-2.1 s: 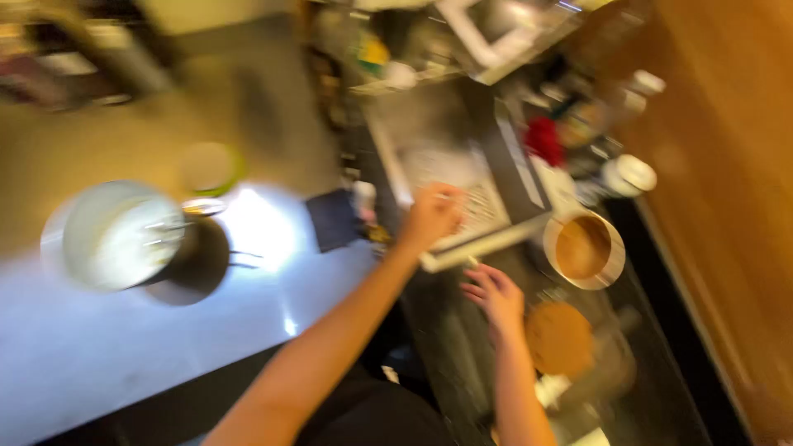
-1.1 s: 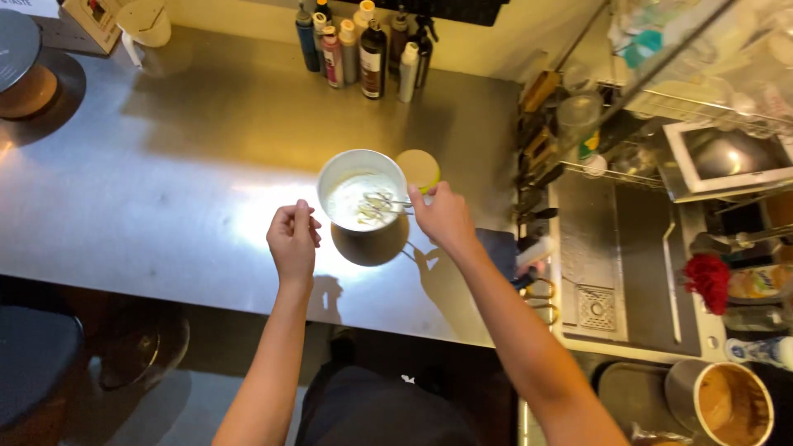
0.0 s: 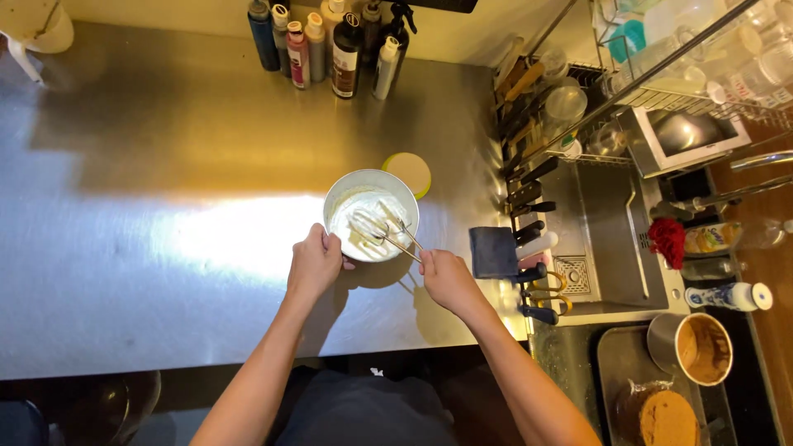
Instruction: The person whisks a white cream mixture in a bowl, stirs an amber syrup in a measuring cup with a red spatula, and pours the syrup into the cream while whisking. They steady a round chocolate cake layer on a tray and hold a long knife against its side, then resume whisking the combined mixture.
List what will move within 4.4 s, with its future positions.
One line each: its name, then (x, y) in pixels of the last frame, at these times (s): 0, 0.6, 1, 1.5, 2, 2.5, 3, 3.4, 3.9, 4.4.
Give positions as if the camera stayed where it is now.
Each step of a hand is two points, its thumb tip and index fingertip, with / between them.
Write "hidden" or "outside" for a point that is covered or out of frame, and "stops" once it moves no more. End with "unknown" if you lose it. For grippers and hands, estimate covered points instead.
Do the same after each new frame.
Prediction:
metal mixing bowl of white cream: (370, 217) (376, 217) (377, 217) (382, 217) (387, 218) (387, 221) (389, 227) (389, 228) (392, 226) (396, 225)
pair of metal mixer beaters: (390, 237) (385, 249) (386, 247) (384, 247) (397, 233) (401, 233) (416, 244) (415, 244) (422, 245) (422, 241)
left hand: (334, 234)/(328, 250) (337, 230)/(338, 246) (340, 230)/(340, 246) (342, 230)/(343, 246) (360, 256)/(368, 267) (345, 235)/(350, 251) (353, 234)/(348, 248) (354, 236)/(348, 250) (355, 232)/(350, 247) (360, 232)/(355, 243)
right hand: (421, 252)/(424, 274) (413, 260)/(415, 276) (410, 259)/(413, 276) (406, 260)/(410, 280) (415, 253)/(423, 269) (415, 265)/(420, 279) (441, 257)/(449, 283) (444, 258)/(455, 282) (447, 263)/(461, 287) (452, 267)/(464, 294)

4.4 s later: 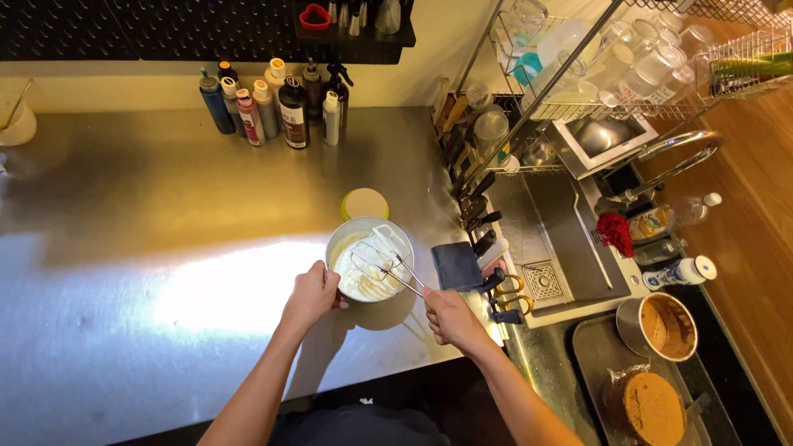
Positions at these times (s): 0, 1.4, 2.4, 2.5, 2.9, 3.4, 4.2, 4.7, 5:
metal mixing bowl of white cream: (369, 260) (406, 216) stops
pair of metal mixer beaters: (392, 269) (402, 271) (618, 325) stops
long knife with wooden handle: hidden (595, 443) (595, 443) (595, 443) (617, 428) outside outside stops
round chocolate cake on plastic wrap: (652, 408) (652, 408) (652, 408) (652, 408) (652, 408) (652, 408) (631, 389) (625, 407) (618, 402)
left hand: (335, 271)/(332, 283) (320, 239)/(305, 264) (565, 241)/(549, 241) (571, 251)/(557, 248) (595, 255)/(585, 253) (599, 349)/(589, 339) (591, 342)/(582, 342) (585, 360)/(586, 362) (585, 351)/(583, 355)
right hand: (424, 289)/(439, 313) (442, 298)/(457, 323) (609, 328)/(587, 323) (593, 349)/(578, 349) (600, 444)/outside outside (626, 431)/(642, 443) outside outside

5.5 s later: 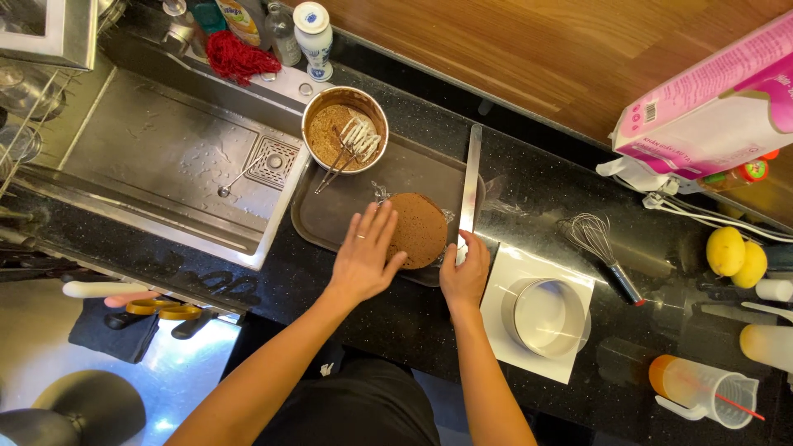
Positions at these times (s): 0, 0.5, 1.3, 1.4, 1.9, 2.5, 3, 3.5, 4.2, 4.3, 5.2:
metal mixing bowl of white cream: (31, 430) (31, 430) (31, 430) (31, 430) (31, 430) (31, 430) (31, 430) outside (21, 408) stops
long knife with wooden handle: (468, 204) (470, 209) (469, 203) (469, 203) (470, 211) (463, 254) stops
clear measuring cup of amber syrup: (703, 389) (703, 389) (703, 389) (703, 389) (703, 389) (703, 389) (703, 389) (703, 389) (703, 389) (703, 389) (682, 352)
long red plastic spoon: (739, 406) (739, 406) (739, 406) (739, 406) (739, 406) (739, 406) (739, 406) (739, 406) (739, 406) (739, 406) (708, 367)
left hand: (401, 248)/(387, 209) (420, 275)/(417, 219) (416, 262)/(429, 216) (414, 260)/(428, 215) (365, 221)/(356, 220) (223, 348)/(212, 329) outside outside outside outside (708, 406)/(687, 393)
right hand: (453, 245)/(462, 231) (459, 262)/(466, 249) (462, 277)/(467, 268) (462, 276)/(465, 267) (458, 272)/(461, 264) (299, 318)/(298, 302) outside outside outside outside (780, 401)/(777, 401)

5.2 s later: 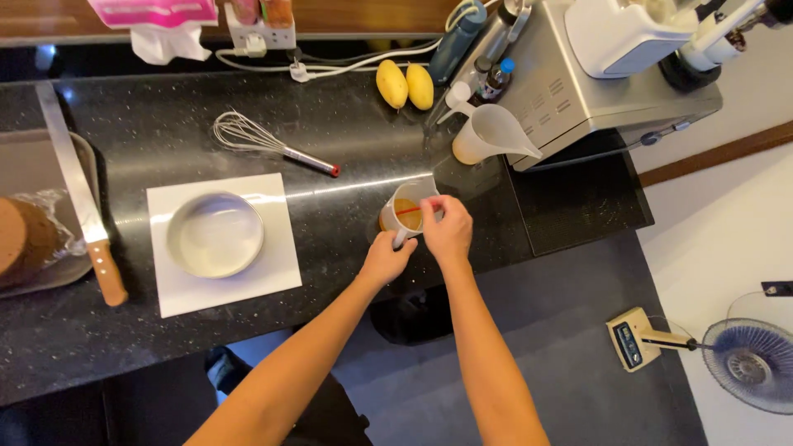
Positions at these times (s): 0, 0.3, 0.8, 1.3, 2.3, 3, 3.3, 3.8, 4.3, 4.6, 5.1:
clear measuring cup of amber syrup: (409, 211) (392, 233) (281, 293) (227, 324) (257, 364) (341, 363) (338, 345) (339, 347) stops
long red plastic spoon: (413, 209) (400, 221) (286, 307) (229, 333) (260, 364) (348, 349) (372, 353) (354, 339) (344, 343) (368, 373) (354, 334)
left hand: (414, 242)/(402, 242) (395, 265)/(366, 264) (276, 349)/(241, 352) (226, 396)/(189, 396) outside (332, 426)/(313, 413) (335, 404)/(315, 398) (335, 408)/(317, 398) (337, 404)/(316, 401) stops
right hand: (425, 201)/(430, 203) (409, 222)/(407, 219) (295, 326)/(293, 322) (225, 377)/(216, 373) outside (358, 397)/(352, 397) (391, 398)/(386, 401) (362, 385)/(358, 388) (360, 389)/(355, 389) (391, 415)/(388, 419) (372, 383)/(369, 380)

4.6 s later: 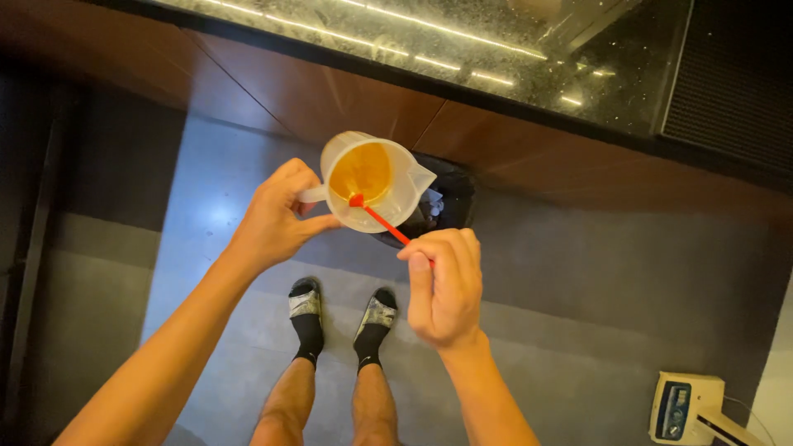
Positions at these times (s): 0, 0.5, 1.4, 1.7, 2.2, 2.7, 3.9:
clear measuring cup of amber syrup: (369, 181) (368, 185) (366, 179) (365, 179) (361, 175) (357, 177) (356, 166)
long red plastic spoon: (385, 224) (394, 169) (367, 180) (398, 211) (399, 199) (403, 207) (389, 199)
right hand: (416, 249)/(408, 254) (405, 196)/(404, 184) (386, 205)/(380, 199) (437, 233)/(425, 233) (434, 225)/(424, 225) (444, 228)/(434, 230) (431, 214)/(423, 212)

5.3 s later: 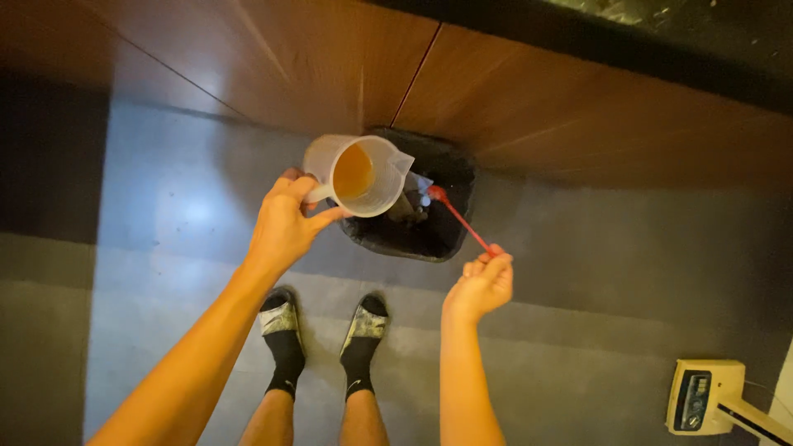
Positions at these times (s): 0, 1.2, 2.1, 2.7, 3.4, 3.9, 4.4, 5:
clear measuring cup of amber syrup: (357, 175) (365, 194) (340, 182) (261, 133) hidden hidden hidden hidden
long red plastic spoon: (463, 222) (385, 222) (451, 229) (465, 196) hidden hidden hidden hidden
left hand: (348, 211)/(319, 196) (338, 230)/(321, 210) (330, 219)/(294, 217) (269, 195)/(225, 195) unknown
right hand: (505, 255)/(489, 249) (439, 234)/(421, 241) (486, 253)/(473, 249) (535, 225)/(510, 222) unknown

